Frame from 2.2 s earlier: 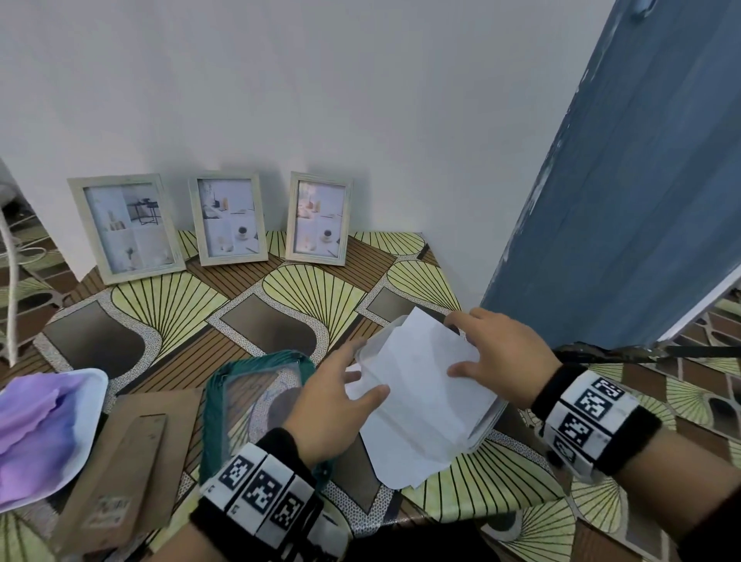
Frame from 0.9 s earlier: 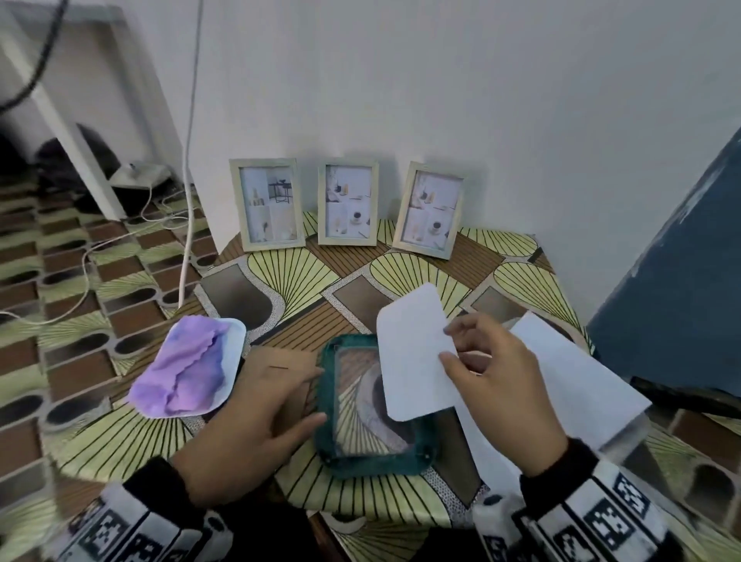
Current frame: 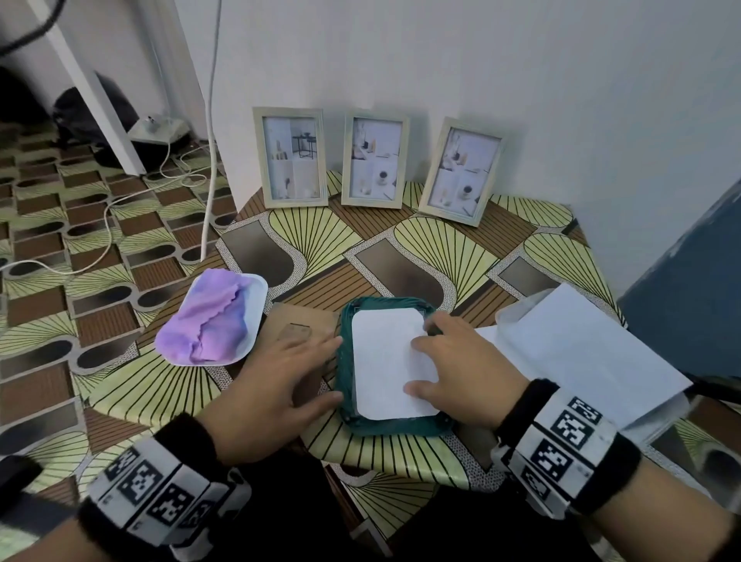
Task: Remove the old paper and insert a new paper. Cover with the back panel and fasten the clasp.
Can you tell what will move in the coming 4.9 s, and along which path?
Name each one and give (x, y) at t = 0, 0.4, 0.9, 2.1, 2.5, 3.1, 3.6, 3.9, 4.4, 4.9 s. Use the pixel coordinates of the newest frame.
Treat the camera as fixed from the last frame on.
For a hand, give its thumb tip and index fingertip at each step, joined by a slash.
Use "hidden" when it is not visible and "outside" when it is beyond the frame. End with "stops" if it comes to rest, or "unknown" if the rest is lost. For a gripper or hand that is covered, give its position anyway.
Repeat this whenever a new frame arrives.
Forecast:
brown cardboard back panel: (295, 342) (292, 371) (287, 382) (400, 366) (399, 368) (401, 365) (401, 365) (405, 367) (403, 362) (403, 359)
left hand: (347, 397)/(348, 332) (291, 475)/(308, 356) (266, 424)/(294, 369) (411, 409)/(427, 359) (403, 416)/(427, 362) (397, 422)/(409, 354) (393, 419)/(415, 361) (388, 397)/(418, 352) (381, 372)/(414, 331) (388, 360)/(405, 339)
right hand: (402, 383)/(417, 355) (403, 383)/(419, 352) (401, 384)/(415, 348) (439, 351)/(421, 351) (435, 355)/(428, 365) (441, 351)/(433, 353) (449, 386)/(430, 353) (446, 386)/(435, 362) stops

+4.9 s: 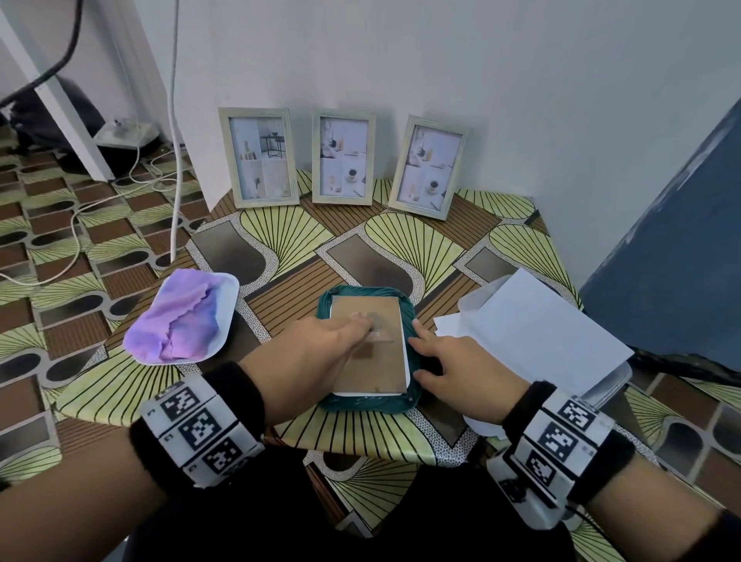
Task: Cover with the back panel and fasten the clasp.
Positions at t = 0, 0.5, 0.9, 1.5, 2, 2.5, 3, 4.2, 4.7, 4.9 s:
green photo frame: (367, 349) (367, 349) (365, 348) (365, 347) (355, 358) (356, 360) (356, 363) (353, 358) stops
brown cardboard back panel: (368, 344) (366, 345) (365, 346) (365, 346) (353, 357) stops
left hand: (354, 346)/(372, 326) (360, 393)/(369, 330) (340, 399)/(336, 362) (346, 396)/(328, 374) (306, 337)/(313, 323) (331, 316)/(322, 300) (329, 321)/(322, 300) (312, 400)/(303, 390) (311, 411)/(310, 399) (308, 414)/(313, 397)
right hand: (416, 369)/(402, 345) (415, 369)/(397, 343) (410, 369)/(397, 342) (409, 369)/(397, 347) (399, 333)/(387, 324) (379, 310)/(381, 296) (378, 316)/(383, 300) (395, 384)/(407, 386) (384, 391)/(408, 389) (382, 392)/(407, 391)

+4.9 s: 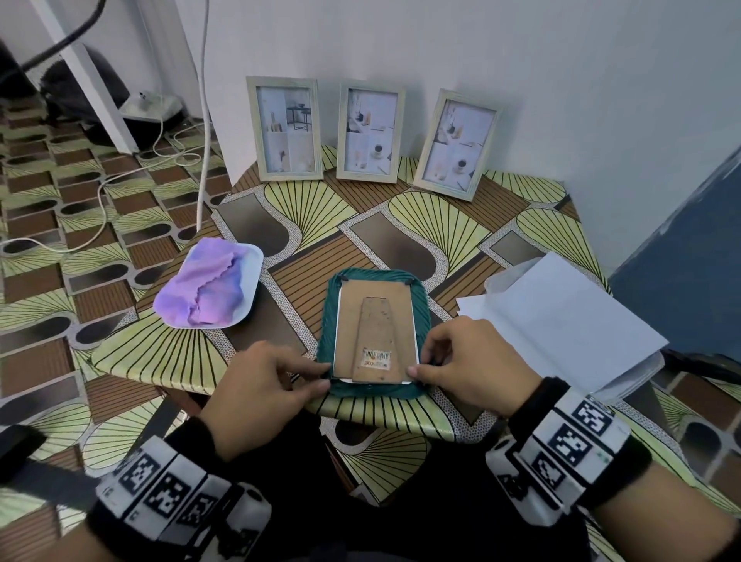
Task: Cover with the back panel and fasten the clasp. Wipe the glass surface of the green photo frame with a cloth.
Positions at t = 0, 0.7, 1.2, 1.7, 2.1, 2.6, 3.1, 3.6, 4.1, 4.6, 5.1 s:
green photo frame: (375, 331) (374, 332) (360, 310) (358, 309) (358, 308) (349, 321) (345, 325) (352, 328) (354, 313) (343, 326) (340, 327)
rounded photo paper with white back: hidden hidden hidden hidden hidden hidden hidden hidden (356, 310) (347, 319) (342, 321)
brown cardboard back panel: (375, 330) (374, 331) (360, 309) (358, 308) (358, 307) (349, 319) (347, 323) (352, 325) hidden hidden hidden
purple cloth: (203, 284) (203, 284) (203, 284) (203, 284) (203, 284) (203, 284) (203, 284) (203, 284) (203, 284) (203, 284) (216, 277)
left hand: (330, 383)/(336, 367) (347, 372)/(335, 366) (336, 347)/(317, 351) (333, 347)/(318, 357) (331, 345)/(320, 354) (311, 339)/(317, 329) (341, 407)/(349, 322) (306, 386)/(330, 333) (302, 337)/(315, 299) (301, 361)/(310, 352) (226, 306)/(219, 260)
right hand: (403, 366)/(428, 367) (406, 365)/(428, 377) (392, 340)/(408, 351) (390, 337)/(404, 348) (388, 338)/(397, 349) (378, 361)/(397, 359) (387, 285)/(390, 286) (425, 270)/(415, 290) (412, 242)/(394, 265) (361, 255)/(355, 273) (366, 318)/(370, 288)

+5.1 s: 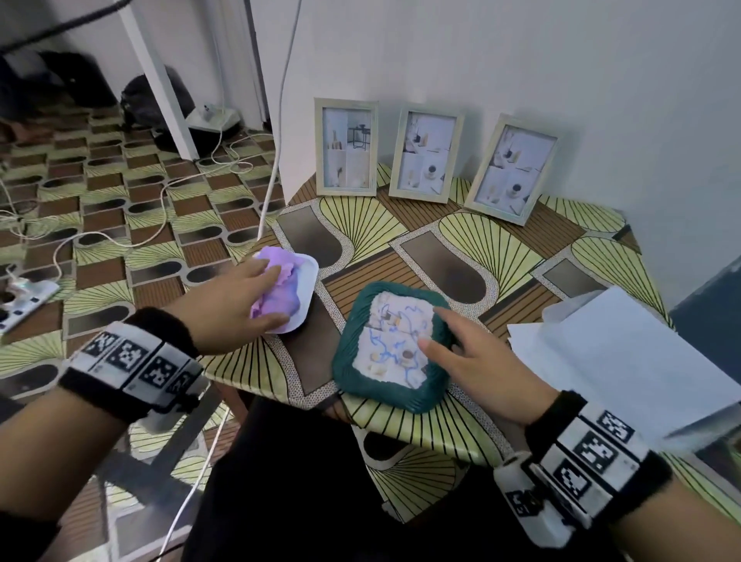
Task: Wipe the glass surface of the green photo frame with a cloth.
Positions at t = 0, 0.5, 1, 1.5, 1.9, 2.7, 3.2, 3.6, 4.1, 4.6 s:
rounded photo paper with white back: (394, 340) (390, 341) hidden hidden hidden (396, 347) (388, 347) (400, 319) (396, 339) (397, 343)
purple cloth: (276, 285) (286, 277) (403, 325) (393, 339) (390, 331) (407, 328) (388, 319) (382, 340) (426, 363) (417, 313)
left hand: (285, 314)/(280, 270) (285, 286)/(296, 270) (418, 347)/(411, 324) (355, 311)/(365, 295) (360, 362)/(368, 322) (376, 377)/(376, 291) (373, 381)/(374, 288) (375, 380)/(373, 291) (374, 387)/(372, 294) (373, 391)/(371, 297)
right hand: (419, 338)/(422, 309) (417, 338)/(422, 311) (455, 318)/(453, 301) (402, 324)/(413, 294) (396, 360)/(394, 306) (420, 339)/(394, 304) (390, 363)/(367, 301) (397, 379)/(359, 341) (463, 398)/(407, 365) (435, 347)/(402, 302)

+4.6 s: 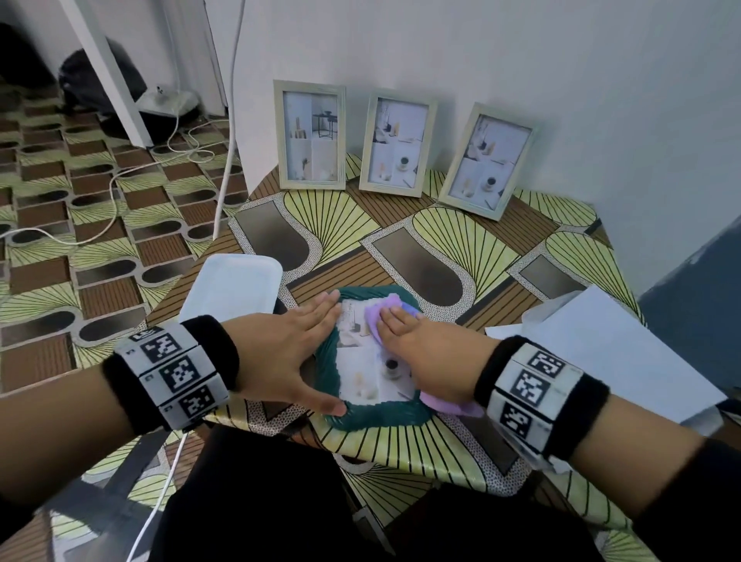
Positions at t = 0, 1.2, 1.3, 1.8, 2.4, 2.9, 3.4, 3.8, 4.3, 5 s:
purple cloth: (391, 319) (399, 370) (400, 363) (370, 304) (379, 370) (389, 316) (359, 327) (377, 375) (386, 317) (409, 341)
left hand: (345, 411)/(342, 302) (345, 407)/(342, 299) (344, 408)/(341, 300) (342, 406)/(341, 300) (342, 405)/(342, 297) (341, 407)/(342, 299) (342, 404)/(343, 299) (342, 406)/(341, 299) (343, 407)/(342, 300) (358, 385)/(360, 288)
right hand: (412, 355)/(375, 307) (432, 406)/(385, 382) (430, 391)/(388, 365) (387, 349)/(352, 295) (424, 408)/(354, 382) (406, 352)/(370, 305) (369, 365)/(332, 324) (431, 397)/(363, 400) (401, 351)/(366, 311) (449, 290)/(425, 298)

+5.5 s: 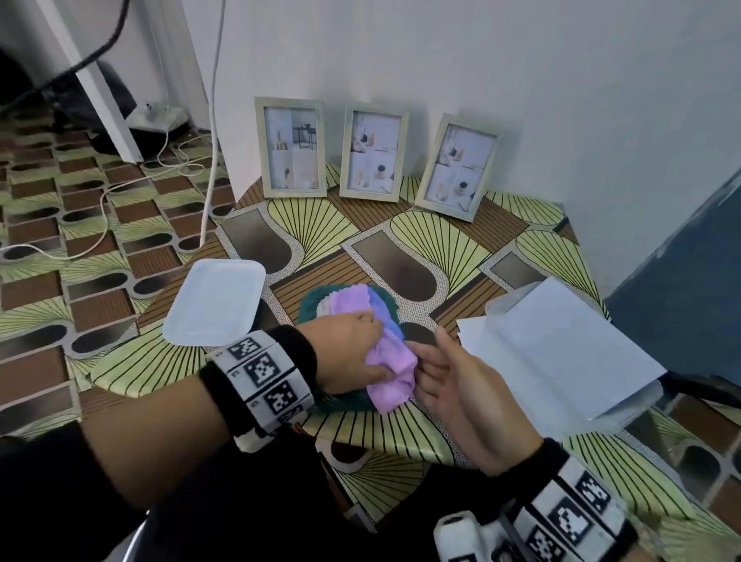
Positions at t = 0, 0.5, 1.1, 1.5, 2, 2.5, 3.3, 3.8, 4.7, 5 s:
green photo frame: (345, 348) (345, 348) (348, 349) (347, 351) (346, 351) (401, 270) (452, 188) (542, 146) (543, 189) (543, 189)
rounded photo paper with white back: (348, 353) (351, 357) (348, 343) (347, 344) (346, 345) (401, 262) (453, 182) (542, 142) (542, 189) (541, 190)
purple cloth: (376, 342) (350, 320) (197, 282) (181, 275) (185, 281) (185, 281) (185, 281) (185, 281) hidden hidden
left hand: (395, 368)/(383, 323) (338, 309)/(349, 323) (219, 324)/(221, 281) (240, 303)/(250, 258) (322, 371)/(314, 307) (340, 283)/(337, 220) (396, 195)/(401, 146) (490, 161)/(501, 97) (506, 204)/(510, 162) (508, 206)/(511, 160)
right hand: (437, 330)/(397, 346) (423, 328)/(401, 327) (381, 333)/(381, 315) (403, 333)/(394, 319) (371, 346)/(376, 317) (473, 259)/(458, 236) (508, 186)/(485, 170) (596, 131)/(603, 99) (573, 194)/(582, 171) (566, 201)/(574, 179)

